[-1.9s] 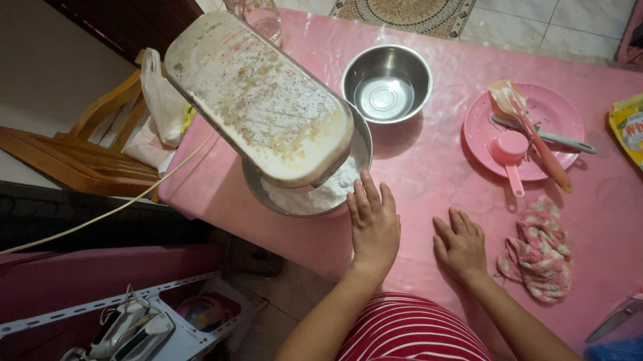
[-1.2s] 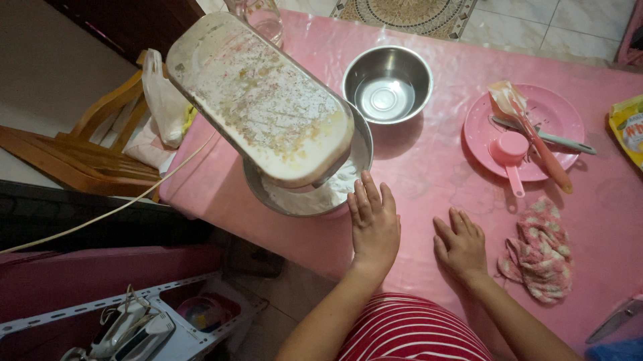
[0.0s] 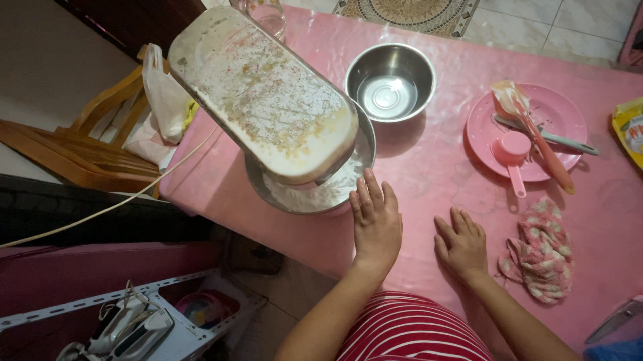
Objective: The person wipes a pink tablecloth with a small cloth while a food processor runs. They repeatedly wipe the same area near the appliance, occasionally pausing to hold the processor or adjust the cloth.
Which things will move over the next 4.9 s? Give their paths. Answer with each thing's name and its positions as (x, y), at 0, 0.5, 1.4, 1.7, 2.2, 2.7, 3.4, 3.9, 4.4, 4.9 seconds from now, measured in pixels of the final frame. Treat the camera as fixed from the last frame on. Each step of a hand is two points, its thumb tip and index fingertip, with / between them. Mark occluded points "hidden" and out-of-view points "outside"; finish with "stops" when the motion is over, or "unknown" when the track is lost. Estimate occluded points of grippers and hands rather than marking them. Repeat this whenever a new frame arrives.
pink and white patterned cloth: (540, 252) (540, 252) (540, 252) (540, 252) (546, 245) (533, 232) (486, 205) (469, 207) (452, 207) (453, 206)
left hand: (397, 217)/(385, 185) (396, 217)/(385, 186) (396, 213)/(385, 183) (393, 211)/(382, 182) (390, 204)/(381, 180) (391, 203)/(380, 180) (380, 201)/(377, 181) stops
right hand: (437, 237)/(435, 219) (437, 236)/(436, 218) (438, 236)/(437, 218) (439, 238)/(438, 219) (480, 242)/(483, 228) (520, 243)/(527, 225) (477, 224)/(478, 207) (457, 225)/(460, 208) (439, 228)/(442, 212) (440, 227)/(443, 212)

